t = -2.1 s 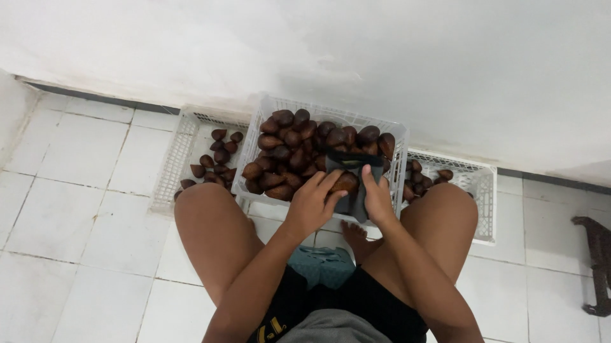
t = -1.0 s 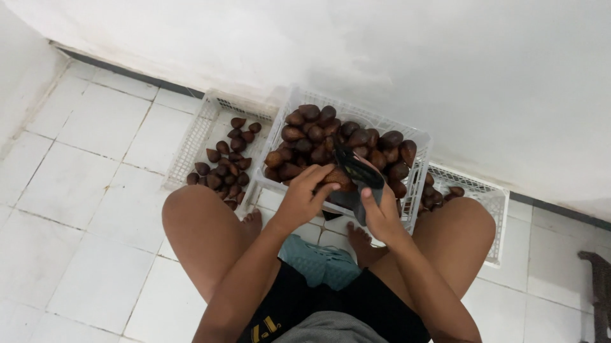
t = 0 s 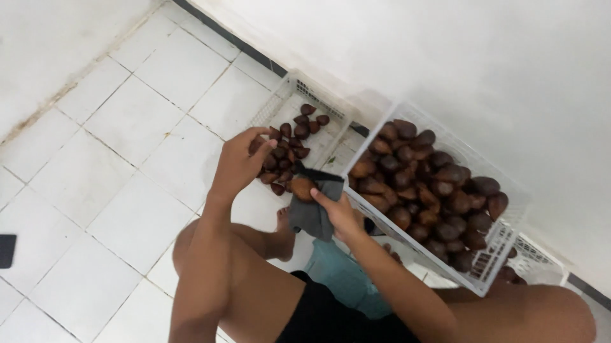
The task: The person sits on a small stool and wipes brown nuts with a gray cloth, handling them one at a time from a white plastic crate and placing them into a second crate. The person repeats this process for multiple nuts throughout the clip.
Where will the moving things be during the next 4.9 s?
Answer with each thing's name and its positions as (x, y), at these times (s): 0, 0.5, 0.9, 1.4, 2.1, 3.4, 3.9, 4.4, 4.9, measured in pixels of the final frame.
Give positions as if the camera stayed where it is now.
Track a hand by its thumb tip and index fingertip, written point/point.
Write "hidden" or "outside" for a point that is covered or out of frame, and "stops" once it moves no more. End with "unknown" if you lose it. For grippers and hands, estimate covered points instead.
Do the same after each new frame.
gray cloth with black trim: (315, 206) (289, 188) (282, 171) (281, 166) (381, 200) (475, 221) (478, 221) (474, 223) (472, 222)
brown teardrop-shaped nut: (304, 188) (283, 175) hidden hidden hidden hidden hidden hidden hidden
left hand: (276, 142)/(272, 134) (259, 143)/(247, 124) (260, 131)/(243, 113) (269, 128)/(253, 108) (333, 141)/(328, 126) (439, 197)/(446, 191) (434, 199)/(439, 194) (425, 208)/(423, 194) (427, 203)/(424, 193)
right hand: (304, 186)/(314, 185) (287, 171)/(297, 180) (279, 155)/(290, 165) (276, 149)/(287, 159) (382, 192)/(391, 188) (484, 216)/(479, 217) (487, 215)/(481, 213) (481, 216)/(478, 216) (480, 214)/(475, 219)

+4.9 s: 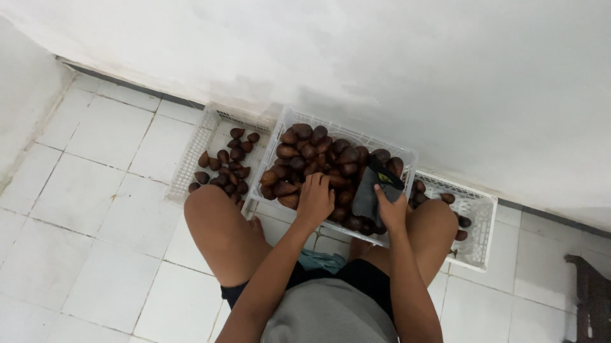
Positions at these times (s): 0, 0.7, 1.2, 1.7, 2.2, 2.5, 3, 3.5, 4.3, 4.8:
gray cloth with black trim: (374, 192) (375, 193) (377, 192) (353, 186) (350, 192) (344, 177) (345, 174) (360, 169) (365, 171) (355, 188)
brown teardrop-shaped nut: hidden hidden hidden (333, 193) (338, 179) (331, 188) (326, 177) (336, 174) (337, 168) (350, 181)
left hand: (331, 190)/(328, 182) (322, 180)/(323, 174) (328, 193)/(338, 177) (343, 194)/(341, 186) (337, 184)/(336, 172) (342, 185)/(342, 180) (332, 176)/(333, 179) (330, 179)/(332, 175) (337, 171)/(335, 165) (341, 182)/(351, 173)
right hand: (376, 185)/(377, 189) (378, 184)/(379, 187) (380, 183)/(379, 188) (348, 196)/(352, 171) (358, 140)/(370, 163) (347, 180)/(340, 163) (343, 193)/(341, 159) (378, 155)/(373, 138) (378, 158)/(384, 165) (373, 153)/(361, 166)

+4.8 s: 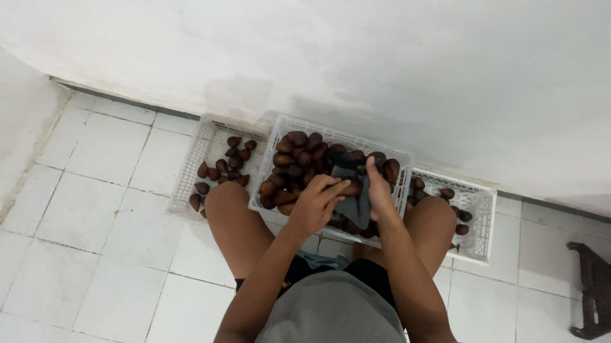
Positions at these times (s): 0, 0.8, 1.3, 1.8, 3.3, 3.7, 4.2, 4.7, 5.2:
gray cloth with black trim: (354, 193) (351, 183) (346, 200) (350, 199) (349, 191) (355, 189) (362, 184) (359, 182) (357, 184)
brown teardrop-shaped nut: (347, 189) (338, 190) (336, 187) (343, 191) (342, 179) (344, 171) (337, 173) (335, 178) (342, 179)
left hand: (339, 190)/(348, 181) (339, 183)/(338, 168) (337, 190)/(336, 174) (350, 195)/(345, 180) (330, 179)/(333, 165) (348, 182)/(337, 167) (326, 174)/(336, 168) (335, 181)/(332, 167) (337, 181)/(331, 176)
right hand: (369, 159)/(359, 171) (358, 160)/(366, 156) (355, 171)/(355, 173) (363, 175)/(353, 177) (382, 162)/(351, 171) (367, 167)/(364, 165) (385, 162)/(370, 164) (355, 176)/(360, 156) (363, 171)/(367, 155)

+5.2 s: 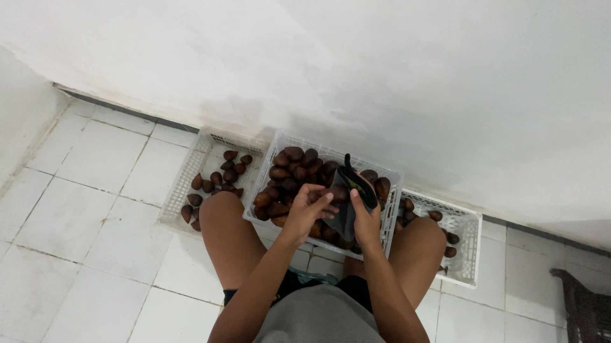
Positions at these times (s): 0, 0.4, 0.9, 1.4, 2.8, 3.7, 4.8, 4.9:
gray cloth with black trim: (349, 198) (349, 195) (345, 221) (338, 202) (345, 204) (342, 201) (336, 210) (336, 210)
brown teardrop-shaped nut: (335, 193) (335, 194) (343, 200) (325, 185) (331, 192) (332, 189) (329, 194) (329, 194)
left hand: (330, 194)/(325, 190) (332, 194)/(327, 193) (340, 209)/(337, 181) (318, 188)/(315, 176) (331, 198)/(319, 185) (324, 195)/(316, 185) (332, 198)/(322, 184) (332, 199)/(322, 184)
right hand: (356, 186)/(360, 172) (343, 198)/(348, 173) (357, 184)/(365, 193) (343, 193)/(345, 176) (374, 192)/(349, 183) (363, 189)/(354, 176) (362, 193)/(350, 184) (361, 193)/(348, 184)

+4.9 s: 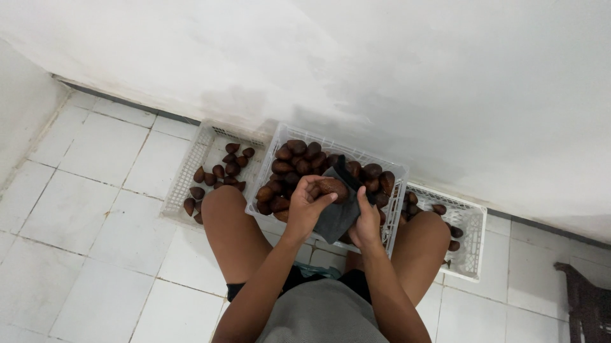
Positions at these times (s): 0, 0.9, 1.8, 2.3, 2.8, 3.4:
gray cloth with black trim: (340, 205) (296, 224) (223, 210) (237, 197) (194, 176) (284, 186)
brown teardrop-shaped nut: (333, 190) (290, 201) hidden hidden hidden hidden
left hand: (336, 194)/(325, 179) (277, 193)/(270, 184) (161, 158)/(156, 155) (176, 148)/(174, 146) (181, 144)/(173, 140) (271, 166)/(275, 156)
right hand: (366, 188)/(352, 178) (291, 204)/(302, 190) (220, 189)/(230, 200) (215, 186)/(213, 191) (205, 165)/(202, 160) (312, 182)/(316, 169)

